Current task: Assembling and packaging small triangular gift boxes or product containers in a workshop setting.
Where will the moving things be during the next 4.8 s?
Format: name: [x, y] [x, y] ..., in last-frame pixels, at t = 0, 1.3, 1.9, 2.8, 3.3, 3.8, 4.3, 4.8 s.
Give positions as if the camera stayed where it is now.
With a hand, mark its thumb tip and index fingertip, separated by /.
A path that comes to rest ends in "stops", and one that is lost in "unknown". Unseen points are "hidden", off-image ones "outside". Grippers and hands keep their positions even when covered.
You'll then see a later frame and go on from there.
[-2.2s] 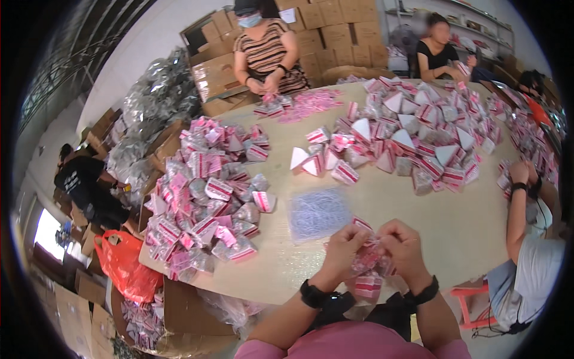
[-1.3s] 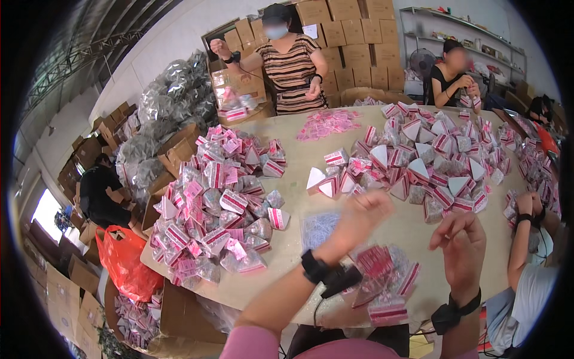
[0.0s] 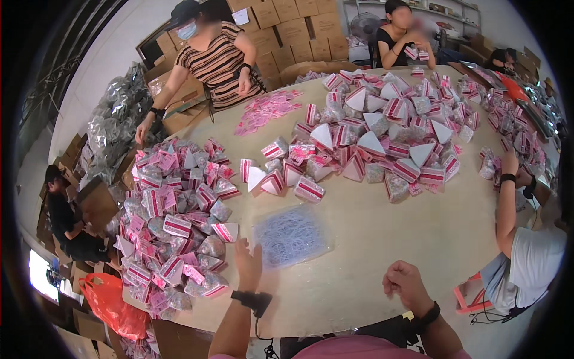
bunch of clear pyramid packets with pink tags: [309, 189] [309, 189] [309, 189] [309, 189] [327, 191] [344, 237] [353, 306] [353, 311]
white-based pyramid packet with pink label: [256, 178] [254, 165] [281, 150] stops
white-based pyramid packet with pink label: [273, 183] [273, 183] [292, 186] [287, 190] stops
left hand: [257, 247]/[248, 240] [264, 183]/[248, 164] [292, 173]/[275, 160] [296, 266]/[293, 253] [278, 271]/[276, 265] [320, 283]/[335, 282] [340, 289]/[353, 284] [309, 272]/[330, 270]
right hand: [391, 274]/[390, 276] [384, 285]/[384, 283] [385, 282]/[385, 282] [367, 244]/[369, 238] [337, 205]/[344, 181] [352, 250]/[351, 235] [361, 317]/[353, 300] [358, 321]/[347, 294]

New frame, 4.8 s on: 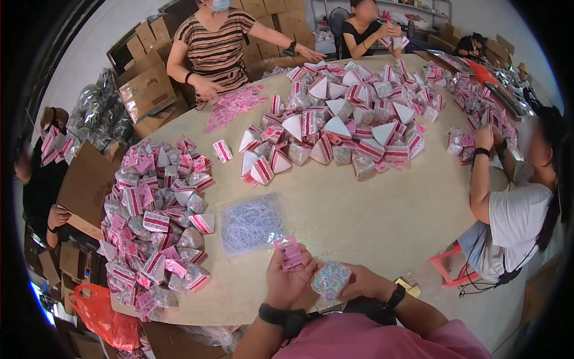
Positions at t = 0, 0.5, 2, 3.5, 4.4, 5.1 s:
bunch of clear pyramid packets with pink tags: [329, 279] [320, 270] [325, 296] [309, 283] [309, 292] [292, 282]
clear pyramid packet with pink label: [363, 167] [363, 167] [363, 167] [349, 161] [338, 238] [365, 268]
left hand: [282, 249]/[303, 245] [295, 257]/[307, 261] [288, 250]/[309, 245] [287, 262]/[295, 265] [286, 271]/[300, 277] [250, 260]/[288, 261]
right hand: [338, 294]/[324, 270] [350, 203]/[344, 192] [315, 267]/[305, 264] [346, 169]/[359, 160] [353, 221]/[360, 211] [359, 255]/[356, 253]

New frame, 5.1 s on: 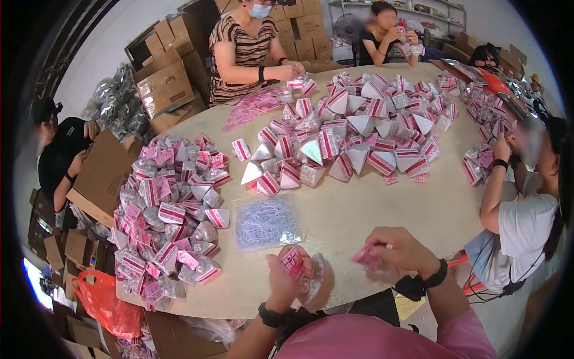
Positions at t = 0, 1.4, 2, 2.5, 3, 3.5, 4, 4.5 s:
bunch of clear pyramid packets with pink tags: [305, 276] [330, 300] [329, 305] [331, 304] [326, 295] [323, 288] [330, 302] [335, 305]
clear pyramid packet with pink label: [381, 162] [381, 162] [381, 162] [381, 162] [382, 164] [370, 226] [347, 323] hidden
left hand: [266, 252]/[303, 256] [327, 277]/[330, 265] [334, 286]/[337, 277] [335, 280]/[338, 282] [329, 277]/[333, 280] [320, 264]/[327, 269] [311, 266]/[335, 267] [335, 291]/[337, 282]
right hand: [372, 252]/[369, 250] [322, 276]/[313, 267] [323, 277]/[326, 271] [352, 221]/[353, 221] [386, 183]/[395, 179] [397, 208]/[397, 207] [341, 299]/[337, 294] [327, 283]/[325, 275]

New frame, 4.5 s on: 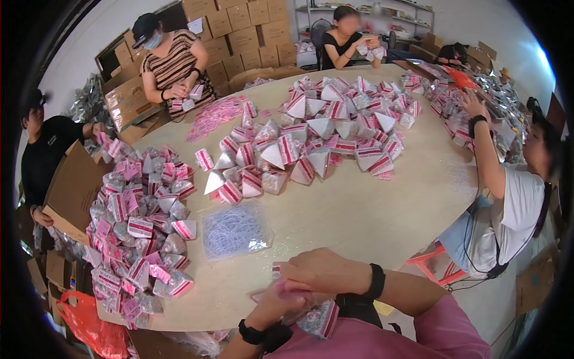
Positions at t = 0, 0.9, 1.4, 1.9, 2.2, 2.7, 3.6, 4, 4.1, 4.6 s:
bunch of clear pyramid packets with pink tags: [307, 307] [309, 286] [309, 292] [283, 282] [281, 282] [284, 293] [282, 292] [282, 291] [284, 291] [293, 293]
clear pyramid packet with pink label: [369, 159] [369, 159] [359, 187] [334, 247] [358, 271] [321, 325] hidden hidden hidden hidden
clear pyramid packet with pink label: [381, 166] [382, 166] [377, 186] [320, 213] [341, 222] [341, 222] [341, 222] [341, 222] [341, 222] [348, 215]
left hand: [304, 294]/[306, 285] [299, 283]/[299, 274] [262, 266]/[290, 274] [281, 285]/[286, 272] [286, 291]/[282, 273] [292, 291]/[287, 275] [303, 301]/[304, 282] [307, 301]/[304, 281] [307, 301]/[304, 280] [292, 295]/[294, 289]
right hand: [294, 286]/[292, 279] [381, 183]/[389, 178] [377, 200]/[378, 195] [374, 226]/[374, 221] [371, 269]/[367, 266] [290, 304]/[284, 298] [307, 295]/[301, 288] [311, 296]/[300, 289] [310, 296]/[299, 289] [326, 217]/[324, 212]

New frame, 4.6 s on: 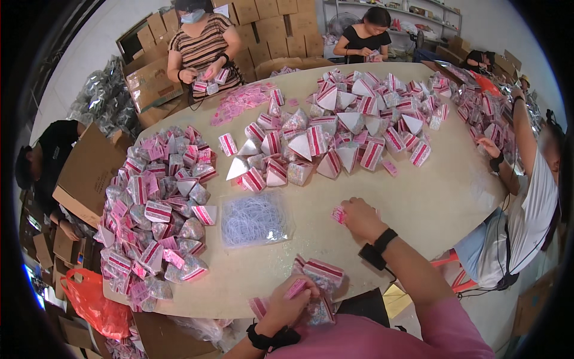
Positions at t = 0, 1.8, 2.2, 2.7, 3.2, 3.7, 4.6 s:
bunch of clear pyramid packets with pink tags: [309, 289] [314, 304] [314, 312] [312, 310] [308, 304] [297, 304] [268, 297]
left hand: [308, 291]/[310, 285] [310, 276]/[313, 264] [311, 286]/[314, 271] [314, 294]/[316, 278] [309, 287]/[309, 274] [307, 303]/[308, 289] [262, 301]/[266, 291]
right hand: [348, 214]/[345, 209] [305, 273]/[302, 267] [303, 299]/[289, 274] [301, 304]/[287, 282] [301, 290]/[286, 277] [287, 299]/[283, 292] [262, 214]/[261, 213]

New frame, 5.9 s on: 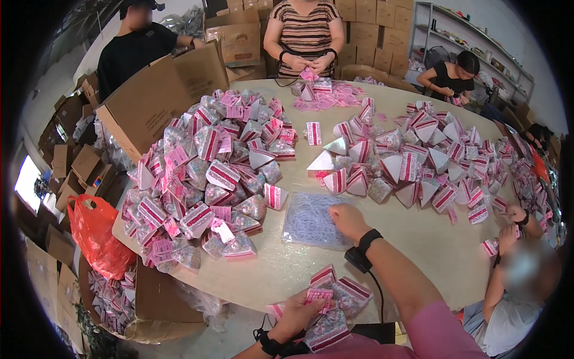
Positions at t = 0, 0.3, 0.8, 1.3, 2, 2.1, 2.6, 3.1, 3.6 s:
bunch of clear pyramid packets with pink tags: [326, 305] [327, 305] [335, 308] [358, 316] [365, 323] stops
thin white string tie: hidden [334, 210] [369, 230] [403, 274] [395, 300] [393, 300] [388, 293] [391, 288] [387, 297]
left hand: [322, 300]/[326, 296] [323, 298]/[328, 294] [330, 295]/[335, 291] [356, 298]/[361, 296] [369, 304]/[371, 292] stops
right hand: [334, 216]/[331, 215] [342, 208]/[339, 210] [376, 228]/[371, 227] [407, 273]/[407, 274] [399, 301]/[397, 299] [397, 301]/[396, 299] [392, 293]/[391, 293] [395, 287]/[395, 289] [393, 301]/[393, 298]

